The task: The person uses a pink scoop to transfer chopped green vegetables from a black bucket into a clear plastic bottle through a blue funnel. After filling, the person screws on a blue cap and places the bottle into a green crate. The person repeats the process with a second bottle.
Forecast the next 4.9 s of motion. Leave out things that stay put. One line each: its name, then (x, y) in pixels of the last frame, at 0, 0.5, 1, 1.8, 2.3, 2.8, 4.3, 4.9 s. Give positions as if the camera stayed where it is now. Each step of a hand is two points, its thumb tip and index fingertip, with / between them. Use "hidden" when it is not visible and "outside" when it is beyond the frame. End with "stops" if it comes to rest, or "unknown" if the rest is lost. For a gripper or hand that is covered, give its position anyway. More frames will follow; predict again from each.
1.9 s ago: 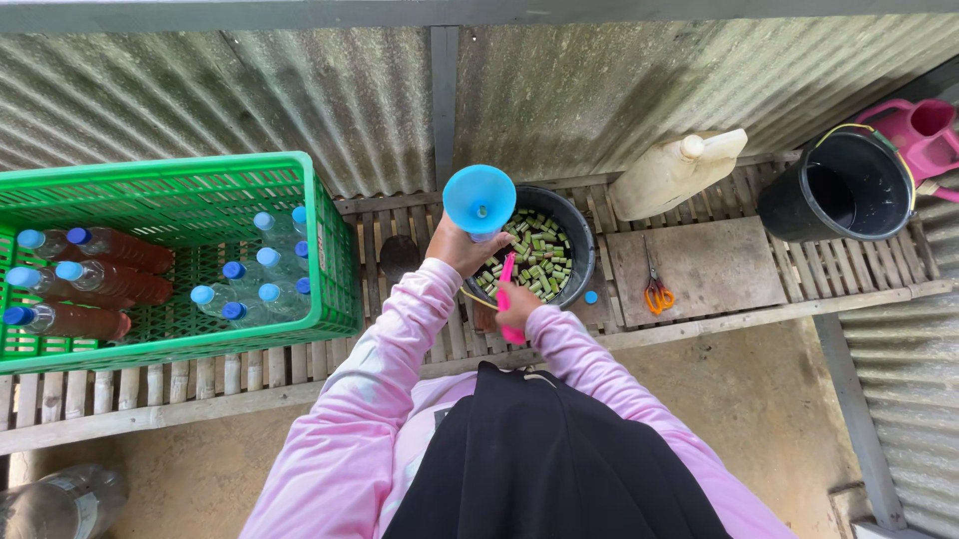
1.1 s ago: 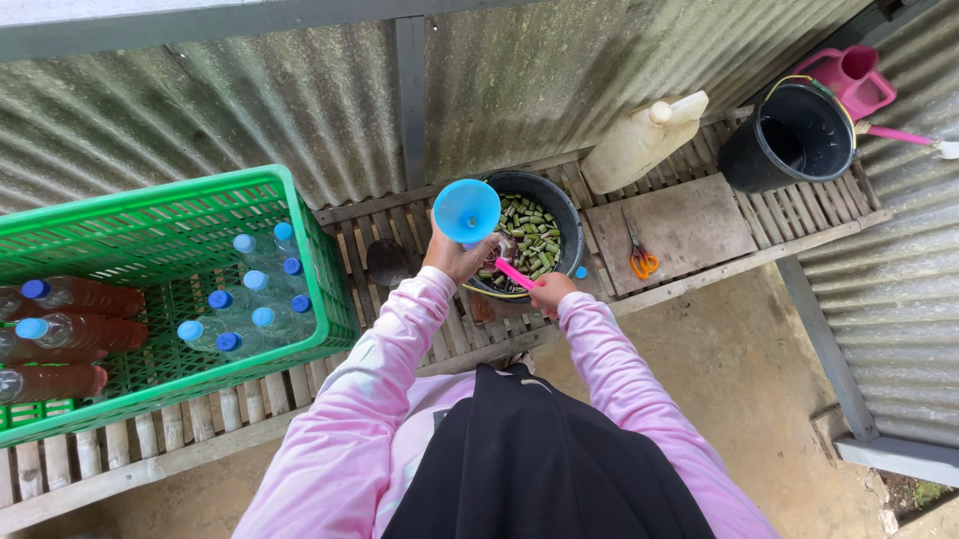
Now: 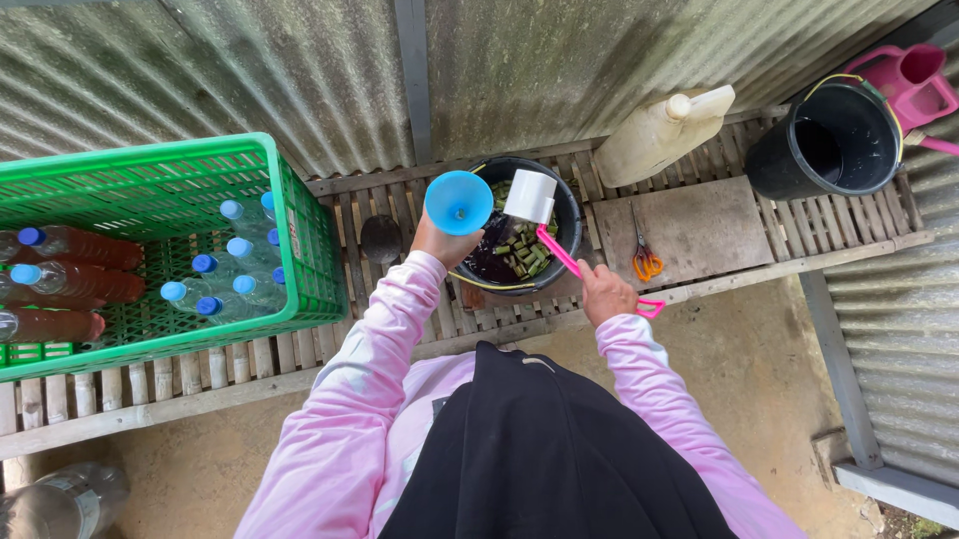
blue funnel: (458, 202) (459, 201) (466, 196) (464, 191) (463, 189) (464, 192) (461, 182) (469, 177)
white scoop with pink handle: (548, 243) (552, 255) (537, 248) (551, 254) (549, 249) (554, 253) (558, 194) (536, 198)
left hand: (480, 229)/(461, 195) (483, 227)/(455, 188) (486, 221)/(469, 187) (484, 218)/(456, 181) (484, 217)/(456, 181) (484, 219)/(458, 183) (487, 206)/(473, 178) (485, 208)/(480, 189)
right hand: (582, 278)/(577, 258) (587, 276)/(579, 264) (569, 269)/(560, 254) (599, 275)/(586, 262) (607, 267)/(590, 255) (602, 266)/(589, 254) (596, 252)/(596, 236) (566, 268)/(576, 246)

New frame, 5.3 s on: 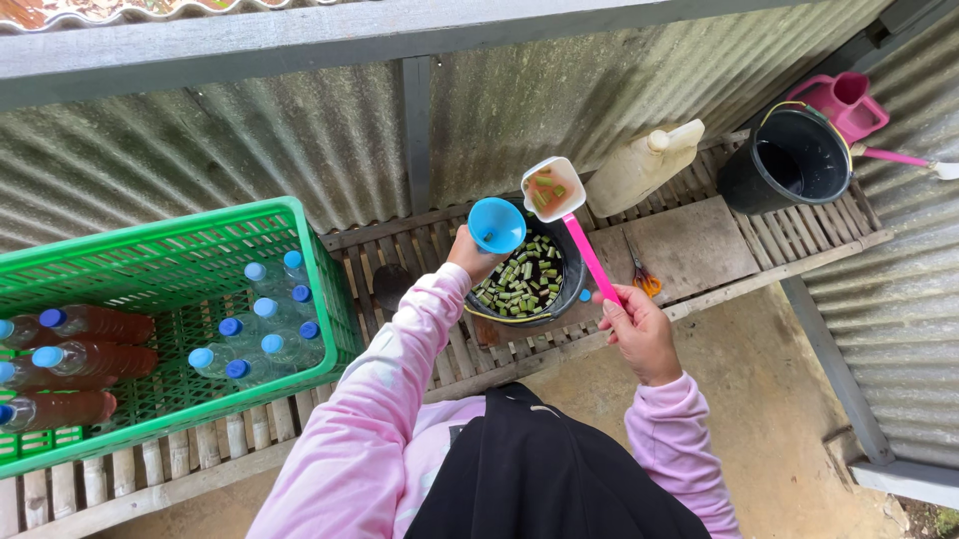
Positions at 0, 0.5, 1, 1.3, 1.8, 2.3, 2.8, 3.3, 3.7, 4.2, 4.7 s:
blue funnel: (496, 226) (491, 236) (486, 240) (486, 232) stops
white scoop with pink handle: (578, 235) (556, 252) (563, 255) (580, 234) (565, 241) (540, 255) (530, 257) (527, 254) (525, 250) (529, 250) (533, 252)
right hand: (608, 302)/(602, 290) (575, 276)/(569, 278) (586, 284)/(588, 278) (607, 272)/(610, 266) (597, 290)/(603, 277) (567, 307)/(578, 287) (553, 306)/(564, 288) (549, 302)/(560, 284) (548, 296)/(559, 280) (552, 298)/(564, 280) (557, 299)/(569, 282)

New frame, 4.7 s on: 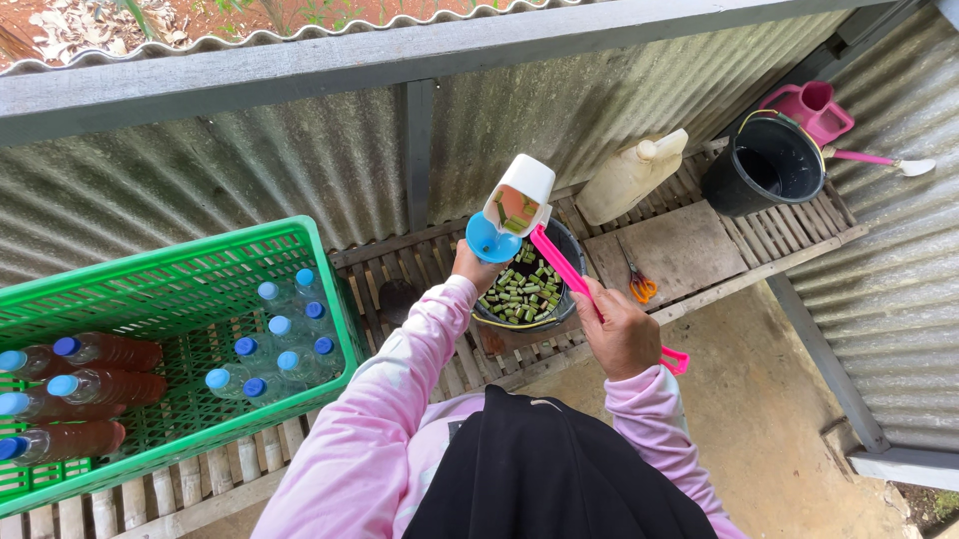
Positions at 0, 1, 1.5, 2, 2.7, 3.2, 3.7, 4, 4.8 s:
white scoop with pink handle: (550, 253) (551, 251) (551, 250) (551, 247) (549, 238) (549, 233) (567, 242) (551, 283) (557, 275)
left hand: (511, 255)/(504, 245) (512, 256)/(505, 241) (510, 256)/(503, 242) (510, 256)/(501, 241) (508, 254)/(501, 242) (508, 255)/(498, 239) (506, 255)/(493, 235) (504, 255)/(483, 228) (505, 255)/(482, 229)
right hand: (575, 295)/(585, 279) (576, 294)/(586, 278) (576, 295)/(586, 279) (577, 293)/(588, 275) (575, 282)/(586, 264) (575, 279)/(584, 262) (586, 276)/(584, 271) (563, 300)/(573, 304) (571, 292)/(574, 297)

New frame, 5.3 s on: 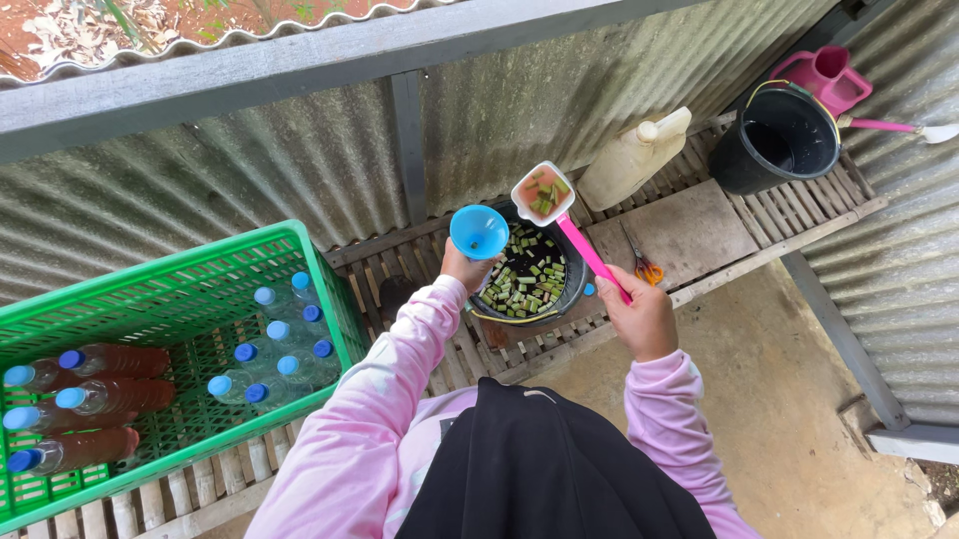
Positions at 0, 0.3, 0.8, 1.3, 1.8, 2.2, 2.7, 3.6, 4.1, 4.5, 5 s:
white scoop with pink handle: (574, 235) (563, 228) (545, 237) (536, 237) (537, 238) (538, 236) (538, 234) (540, 236) (540, 237) (542, 241) (544, 244)
right hand: (601, 283)/(607, 267) (591, 276)/(597, 259) (573, 280)/(581, 263) (567, 282)/(574, 265) (568, 284)/(575, 267) (569, 283)/(574, 265) (569, 281)/(576, 262) (570, 283)/(578, 264) (572, 287)/(578, 266) stops

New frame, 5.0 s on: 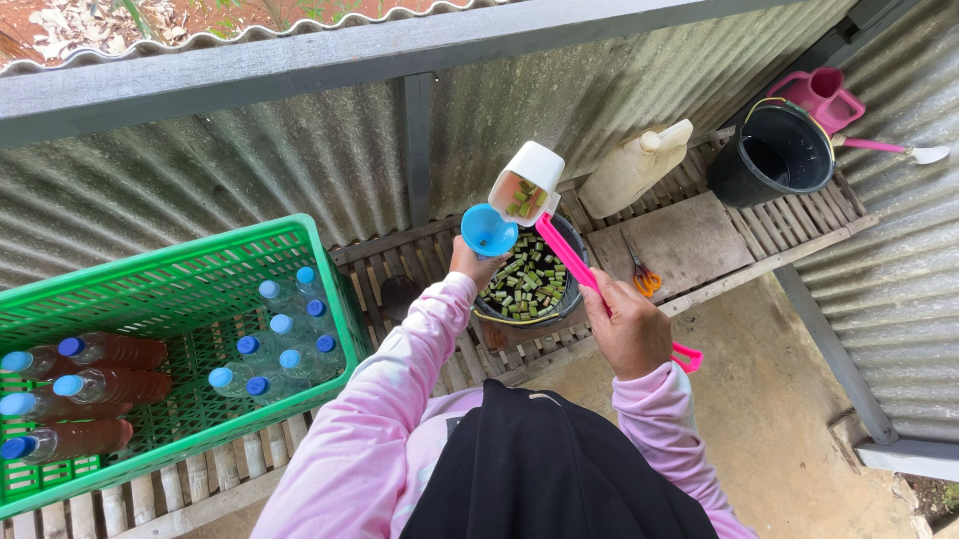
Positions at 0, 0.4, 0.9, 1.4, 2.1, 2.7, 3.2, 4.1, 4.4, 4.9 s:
white scoop with pink handle: (556, 241) (557, 241) (567, 264) (550, 296) (557, 283) (578, 234) (562, 244) stops
right hand: (584, 288)/(591, 270) (586, 288)/(593, 271) (585, 290)/(585, 295) (568, 310)/(567, 309) (581, 307)/(585, 298) (608, 279)/(612, 260) (594, 286)/(596, 267) stops

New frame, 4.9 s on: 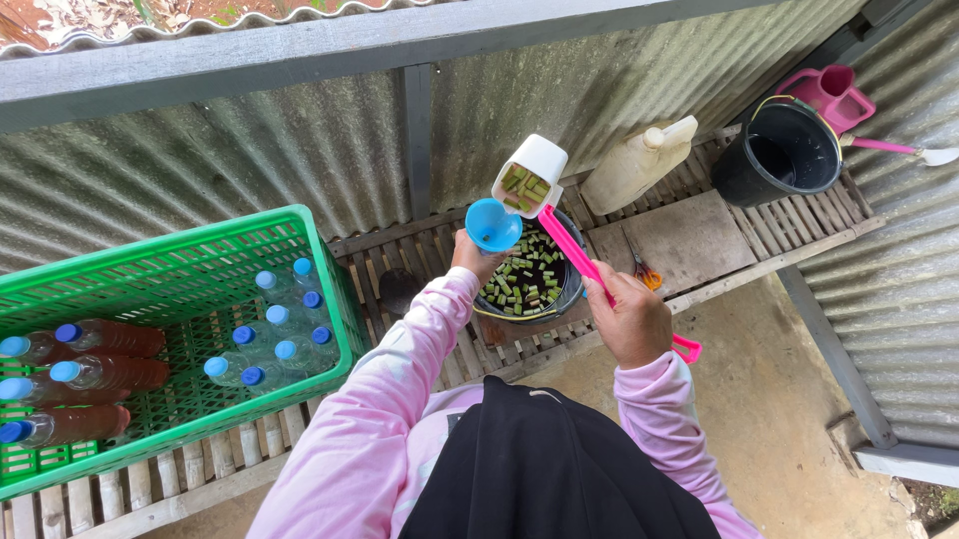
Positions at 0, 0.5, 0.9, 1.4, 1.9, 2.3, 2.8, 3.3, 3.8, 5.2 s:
white scoop with pink handle: (560, 235) (559, 233) (559, 233) (553, 239) (559, 233) (563, 255) (556, 282) (544, 278) (521, 302) (556, 268)
right hand: (588, 278)/(592, 263) (586, 277)/(591, 261) (586, 277)/(592, 261) (581, 282)/(588, 265) (585, 280)/(588, 263) (582, 287)/(582, 278) (578, 305)/(574, 296) (555, 295)/(559, 288) (540, 324)/(541, 311) (569, 292)/(576, 287)

